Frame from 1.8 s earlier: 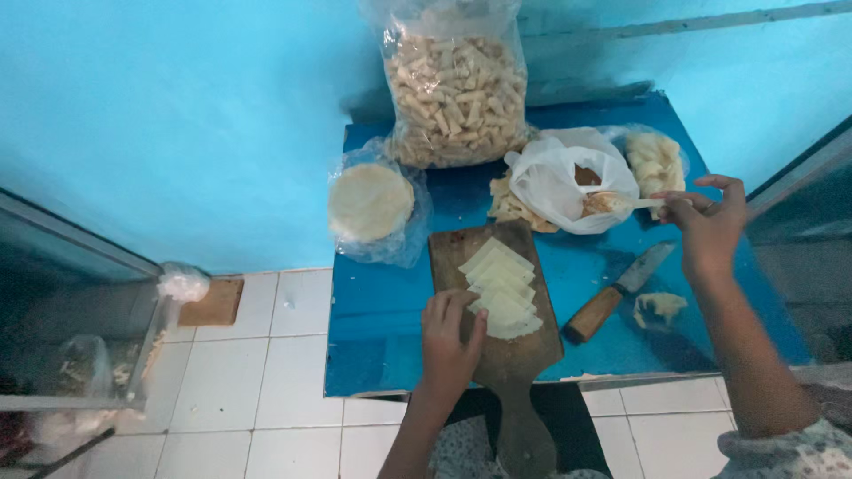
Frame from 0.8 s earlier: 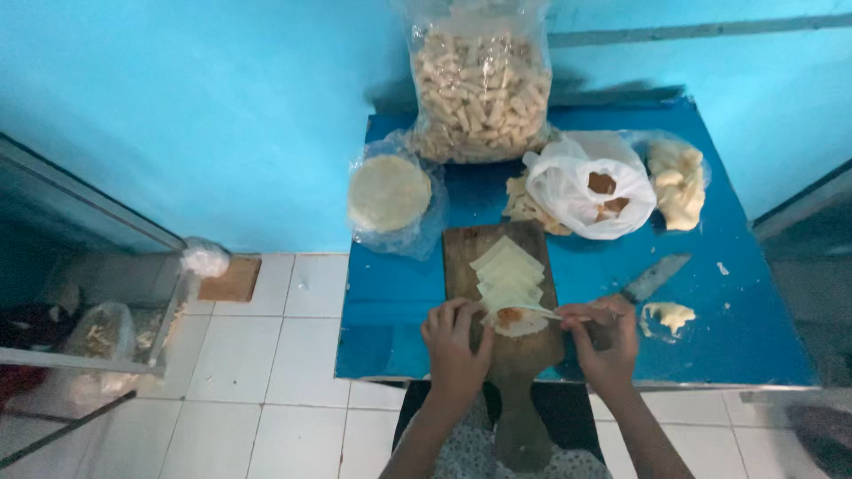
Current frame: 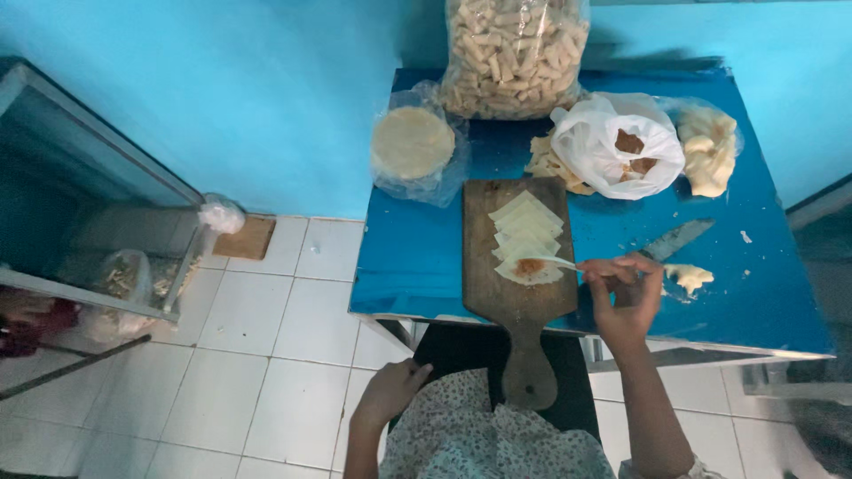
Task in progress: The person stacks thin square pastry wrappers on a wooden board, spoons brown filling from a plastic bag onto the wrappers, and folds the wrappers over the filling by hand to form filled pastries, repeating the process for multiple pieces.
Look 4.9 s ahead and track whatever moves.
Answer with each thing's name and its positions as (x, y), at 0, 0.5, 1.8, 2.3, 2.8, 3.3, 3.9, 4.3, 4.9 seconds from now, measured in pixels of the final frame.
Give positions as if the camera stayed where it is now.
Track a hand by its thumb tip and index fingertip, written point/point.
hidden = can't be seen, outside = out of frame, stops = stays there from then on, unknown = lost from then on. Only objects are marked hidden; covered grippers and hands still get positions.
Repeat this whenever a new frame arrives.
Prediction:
white plastic spoon: (549, 261) (546, 265) (672, 193) (639, 179) stops
left hand: (434, 362)/(419, 363) (486, 279)/(485, 259) (500, 288)/(494, 279) (515, 292)/(511, 274) (519, 296)/(519, 285) (523, 295)/(525, 285) (516, 306)/(521, 290) (513, 296)/(520, 288) (520, 293)/(519, 286)
right hand: (587, 269)/(621, 256) (582, 271)/(610, 266) (702, 207)/(739, 190) (564, 295)/(586, 266) (550, 297)/(568, 268) (531, 306)/(545, 278) (541, 310)/(547, 274) (537, 310)/(550, 270) (539, 295)/(542, 270)

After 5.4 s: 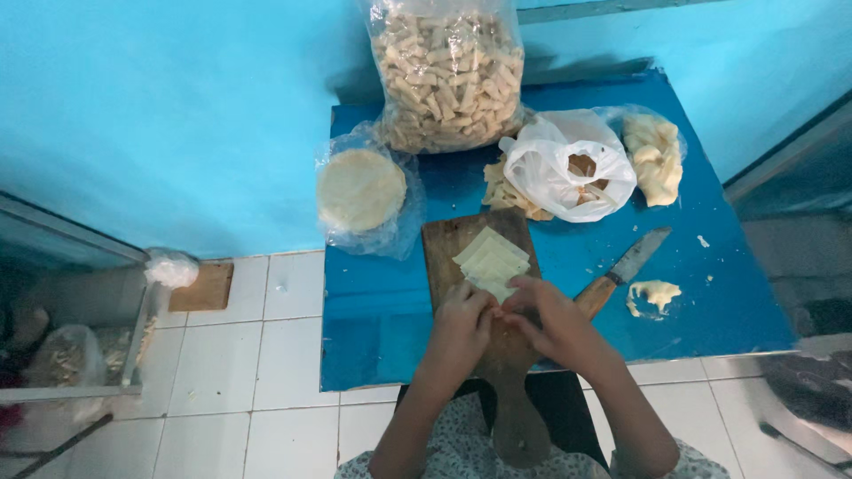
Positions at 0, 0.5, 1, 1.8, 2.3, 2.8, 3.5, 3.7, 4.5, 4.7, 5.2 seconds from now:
white plastic spoon: (596, 193) (596, 193) (596, 193) (596, 193) (596, 193) (596, 193) (596, 193) (596, 193) (596, 193) (601, 198) (588, 177)
thin pastry wrapper: (499, 306) (499, 308) (497, 305) (495, 303) (493, 296) (486, 279) (484, 279) (498, 202) hidden hidden hidden
left hand: (491, 310)/(491, 308) (489, 320)/(492, 311) (487, 311)/(487, 308) (486, 307)/(485, 303) (484, 301)/(485, 295) (477, 286)/(474, 273) (494, 290)/(477, 277) (488, 286)/(471, 267) (482, 307)/(456, 283) (484, 312)/(462, 292) (478, 308)/(469, 304)
right hand: (516, 318)/(514, 280) (512, 317)/(506, 278) (517, 308)/(499, 271) (511, 310)/(502, 282) (510, 308)/(504, 292) (499, 288)/(498, 268) (494, 295)/(500, 261) (521, 214)/(516, 203) (616, 201)/(635, 175) (594, 203)/(611, 180) (594, 166)/(598, 138)

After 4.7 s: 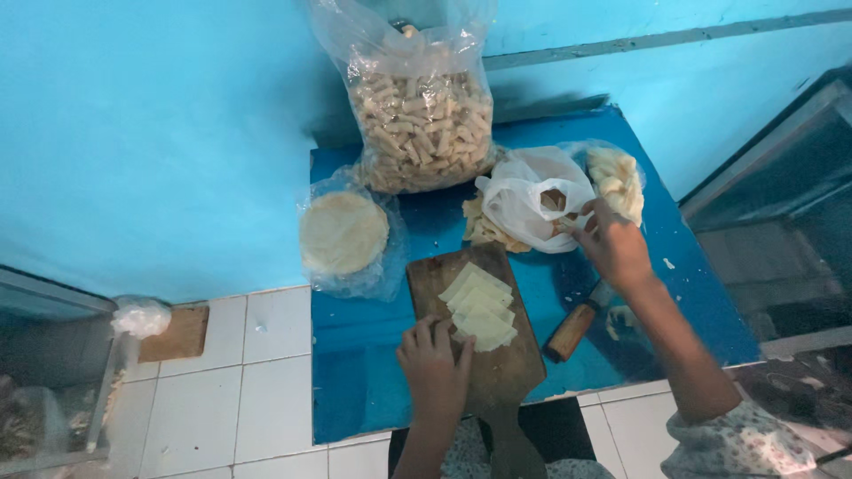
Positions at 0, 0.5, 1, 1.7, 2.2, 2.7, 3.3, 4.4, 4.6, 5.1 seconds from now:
white plastic spoon: (575, 229) (562, 212) (595, 201) (577, 253) (502, 323) (518, 315) (592, 212) (573, 271) (519, 314) (502, 325)
right hand: (568, 229)/(582, 206) (565, 195)/(566, 170) (598, 187)/(617, 162) (604, 241)/(621, 218) (539, 336)/(548, 319) (556, 334)/(562, 329) (605, 196)/(626, 180) (607, 264)/(631, 240) (552, 309)/(572, 289) (535, 352)/(541, 353)

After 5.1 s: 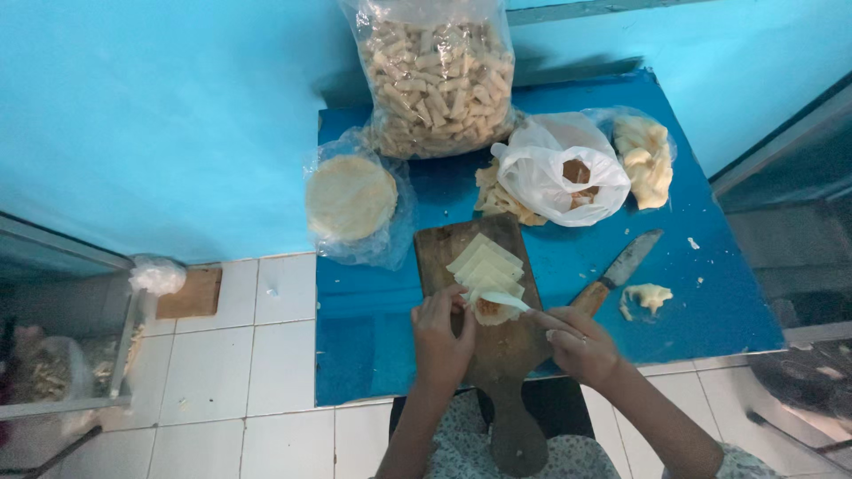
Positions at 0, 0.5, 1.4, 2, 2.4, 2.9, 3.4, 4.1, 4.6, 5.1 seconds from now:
white plastic spoon: (510, 301) (509, 302) (526, 301) (608, 209) stops
left hand: (470, 310)/(465, 291) (472, 309)/(465, 290) (470, 309)/(466, 290) (476, 308)/(470, 286) (478, 307)/(476, 287) (485, 312)/(485, 286) (488, 311)/(484, 285) (479, 326)/(486, 308) (478, 310)/(481, 305) (485, 311)/(482, 304)
right hand: (542, 330)/(549, 331) (540, 341)/(540, 333) (568, 331)/(572, 329) (621, 205)/(639, 180) (519, 314)/(529, 283) (511, 312)/(526, 280) (500, 320)/(503, 301) (507, 321)/(501, 294) (502, 324)/(502, 296) (498, 309)/(497, 290)

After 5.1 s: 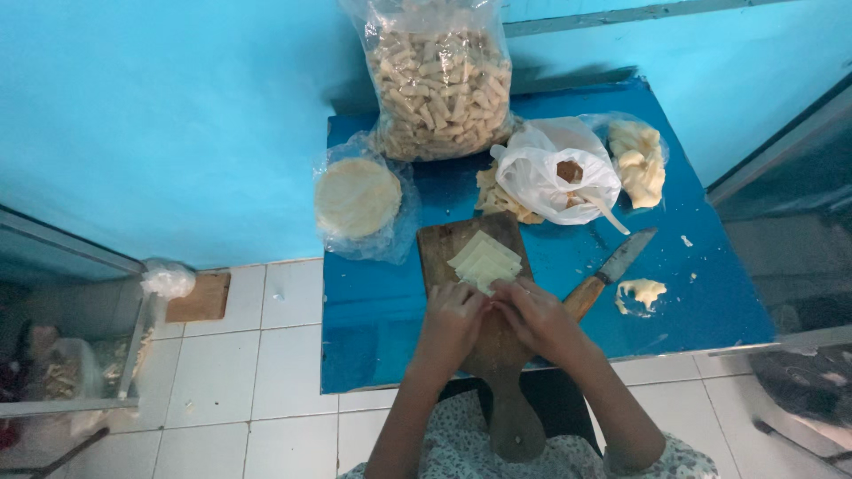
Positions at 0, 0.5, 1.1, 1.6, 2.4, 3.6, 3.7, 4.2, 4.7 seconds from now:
thin pastry wrapper: (490, 298) (490, 289) (487, 295) (482, 290) (480, 284) (494, 251) (495, 250) (543, 119) hidden
left hand: (486, 310)/(484, 302) (482, 296)/(483, 292) (483, 300)/(482, 298) (478, 295)/(477, 290) (476, 297)/(479, 287) (477, 276)/(471, 253) (483, 275)/(475, 250) (474, 277)/(464, 259) (478, 282)/(467, 263)
right hand: (500, 308)/(498, 289) (504, 296)/(497, 271) (498, 303)/(492, 275) (497, 301)/(486, 280) (492, 297)/(480, 269) (505, 259)/(514, 218) (508, 255)/(510, 216) (548, 133)/(572, 95) (520, 216)/(523, 196)

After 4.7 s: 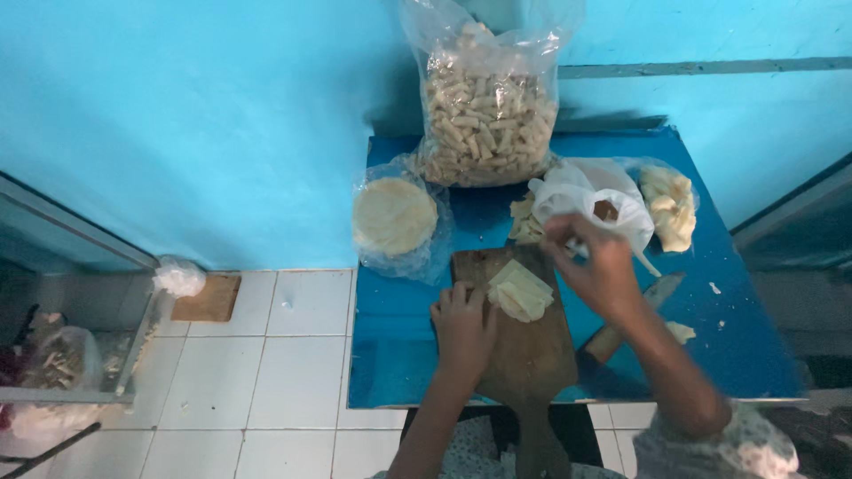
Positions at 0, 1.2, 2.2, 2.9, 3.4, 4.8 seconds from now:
white plastic spoon: (643, 259) (643, 259) (643, 259) (643, 259) (643, 259) (643, 222)
thin pastry wrapper: (520, 297) (516, 294) (510, 292) (513, 292) (509, 312) (510, 323)
left hand: (496, 306)/(487, 287) (518, 315)/(504, 291) outside (501, 312)/(498, 294) (480, 325)/(490, 315) (490, 341)/(473, 321)
right hand: (547, 246)/(552, 227) (531, 298)/(525, 267) (531, 302)/(530, 266) (530, 291)/(534, 259) (528, 315)/(529, 296) (653, 212)/(661, 192)

